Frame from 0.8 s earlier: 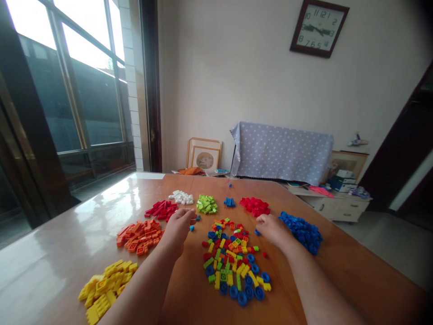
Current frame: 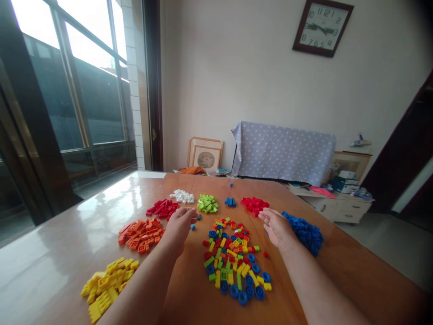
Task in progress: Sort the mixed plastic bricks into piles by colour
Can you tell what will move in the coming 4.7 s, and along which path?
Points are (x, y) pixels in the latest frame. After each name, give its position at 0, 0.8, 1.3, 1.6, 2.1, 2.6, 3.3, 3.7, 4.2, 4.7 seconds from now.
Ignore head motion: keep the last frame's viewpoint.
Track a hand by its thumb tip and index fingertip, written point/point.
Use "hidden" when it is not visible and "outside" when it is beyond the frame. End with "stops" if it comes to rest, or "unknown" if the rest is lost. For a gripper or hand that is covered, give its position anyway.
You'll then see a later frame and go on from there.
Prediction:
left hand: (199, 209)/(197, 213) (210, 218)/(206, 223) (210, 216)/(206, 221) (210, 216)/(206, 221) (209, 216)/(205, 222) (207, 217)/(205, 222) (206, 232)/(213, 231) (214, 235)/(214, 233) (213, 241)/(212, 230) (205, 239)/(210, 238)
right hand: (264, 211)/(263, 209) (220, 244)/(208, 240) (251, 225)/(247, 222) (266, 217)/(262, 214) (254, 218)/(252, 214) (260, 212)/(259, 210) (235, 233)/(228, 231) (230, 242)/(230, 235) (231, 242)/(229, 237) (227, 252)/(225, 251)

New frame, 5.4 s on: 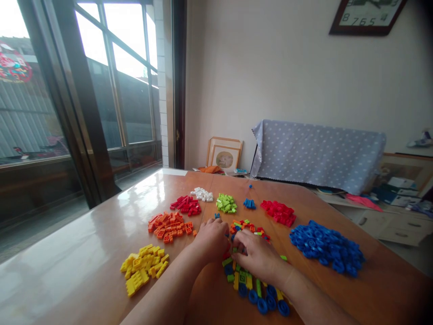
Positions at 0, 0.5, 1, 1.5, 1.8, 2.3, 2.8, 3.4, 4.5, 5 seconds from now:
small light blue brick: (235, 250) (240, 221) (245, 211) (249, 204) (249, 204) (249, 204) hidden hidden hidden hidden
right hand: (237, 255)/(238, 251) (241, 219)/(243, 221) (235, 202)/(234, 198) (245, 217)/(243, 215) (268, 237)/(265, 238) (263, 246)/(254, 240) (273, 243)/(269, 240) (269, 240)/(271, 247) (267, 244)/(272, 244) (263, 240)/(260, 238)

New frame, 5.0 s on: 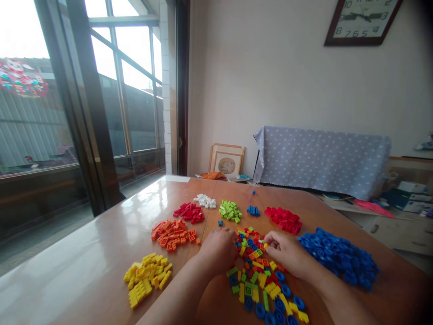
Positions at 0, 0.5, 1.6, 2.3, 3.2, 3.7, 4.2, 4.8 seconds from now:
left hand: (234, 247)/(237, 246) (253, 250)/(249, 242) (146, 274)/(157, 265) (173, 284)/(172, 265) (176, 270)/(177, 261) (174, 282)/(176, 259) (175, 282)/(175, 266) (166, 266)/(171, 249)
right hand: (268, 248)/(266, 247) (253, 251)/(250, 250) (279, 297)/(272, 295) (277, 292)/(273, 302) (277, 290)/(271, 298) (278, 290)/(271, 295) (280, 292)/(276, 302) (290, 287)/(282, 289)

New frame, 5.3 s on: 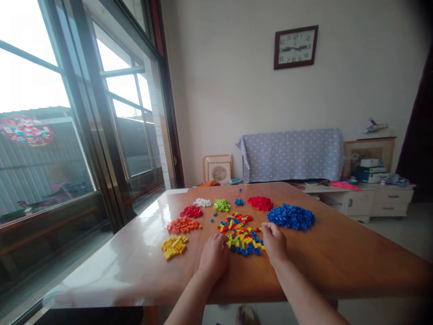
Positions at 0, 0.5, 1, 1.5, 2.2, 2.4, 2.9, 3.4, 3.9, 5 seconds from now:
left hand: (223, 245)/(228, 244) (227, 246)/(229, 248) (233, 253)/(233, 251) (232, 250)/(234, 248) (229, 247)/(232, 247) (229, 247)/(232, 247) (229, 248)/(232, 248) (229, 248)/(231, 249) (224, 242)/(228, 245) (211, 252)/(209, 249)
right hand: (265, 226)/(262, 226) (263, 249)/(263, 251) (245, 248)/(248, 245) (250, 235)/(249, 237) (262, 245)/(258, 243) (261, 242)/(257, 240) (250, 239)/(252, 238) (250, 231)/(253, 238) (228, 240)/(228, 246) (230, 241)/(226, 243)

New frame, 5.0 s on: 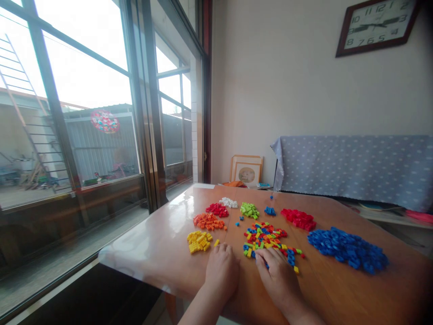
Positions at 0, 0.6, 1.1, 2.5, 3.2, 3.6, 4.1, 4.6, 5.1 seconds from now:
long yellow brick: hidden hidden hidden (247, 244) (213, 232) (212, 238) (210, 240) stops
left hand: (237, 259)/(234, 255) (238, 255)/(225, 241) (240, 253)/(241, 254) (250, 257)/(250, 258) (212, 235)/(212, 237) (210, 234)/(211, 235) (246, 249)/(248, 246) (262, 253)/(254, 241) (266, 267)/(254, 240)
right hand: (261, 255)/(255, 256) (258, 256)/(254, 260) (284, 245)/(280, 240) (279, 248)/(275, 245) (277, 248)/(273, 245) (278, 247)/(274, 244) (285, 244)/(282, 241) (291, 244)/(286, 239) (308, 267)/(303, 268)

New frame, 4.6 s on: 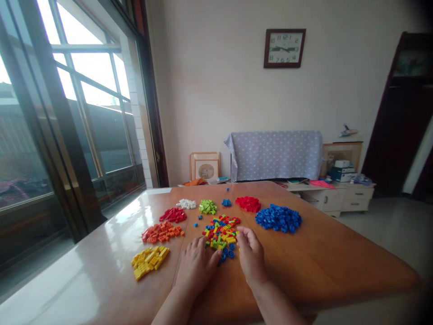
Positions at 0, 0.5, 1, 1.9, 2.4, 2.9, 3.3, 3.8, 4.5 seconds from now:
blue round piece: hidden (243, 245) (242, 246) (274, 237) (271, 234) hidden hidden hidden hidden
small lime green brick: (249, 234) (249, 234) (249, 234) (249, 234) (249, 234) (249, 234) (249, 233) (250, 220) (220, 218)
left hand: (217, 251)/(210, 241) (222, 264)/(211, 240) (221, 262)/(213, 242) (220, 259)/(211, 240) stops
right hand: (240, 234)/(238, 230) (255, 248)/(252, 251) (249, 250)/(245, 250) (281, 239)/(277, 235) (278, 235)/(273, 226) (275, 237)/(270, 228) (253, 237)/(255, 238) (251, 222)/(250, 222) (221, 219)/(220, 217)

